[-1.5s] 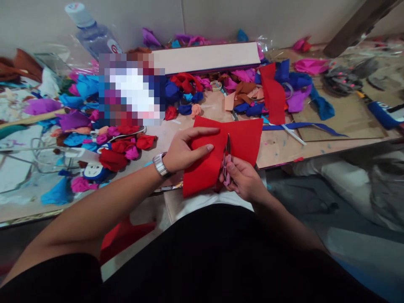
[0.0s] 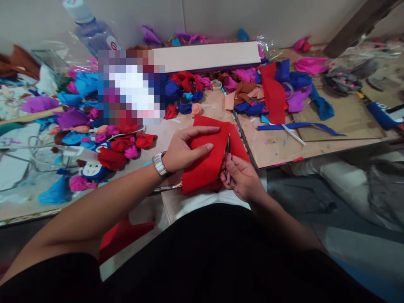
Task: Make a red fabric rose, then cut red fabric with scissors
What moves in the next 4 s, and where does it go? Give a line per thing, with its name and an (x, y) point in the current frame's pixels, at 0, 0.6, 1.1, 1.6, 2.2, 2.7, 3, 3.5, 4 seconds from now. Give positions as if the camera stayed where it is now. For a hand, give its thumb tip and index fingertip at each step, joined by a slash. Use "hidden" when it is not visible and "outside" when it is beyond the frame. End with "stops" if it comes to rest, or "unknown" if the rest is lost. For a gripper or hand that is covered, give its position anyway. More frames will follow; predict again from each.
red fabric sheet: (217, 155) (219, 154) (221, 153) (219, 154) (220, 153) (217, 139) (223, 128) (214, 105) (214, 119)
pink-handled scissors: (228, 160) (230, 155) (230, 154) (230, 153) (231, 148) (223, 105) (222, 56) (218, 42) (215, 30)
left hand: (215, 148)/(218, 130) (217, 149)/(219, 131) (215, 150)/(219, 131) (216, 149)/(219, 131) (216, 147)/(218, 130) (205, 130)/(196, 104) (201, 124)/(194, 108) (205, 132)/(204, 121) (198, 135)/(202, 116)
right hand: (226, 160)/(223, 168) (229, 154)/(225, 163) (229, 152)/(225, 162) (228, 151)/(225, 162) (230, 145)/(226, 156) (219, 93)/(225, 121) (213, 42)/(222, 72) unknown

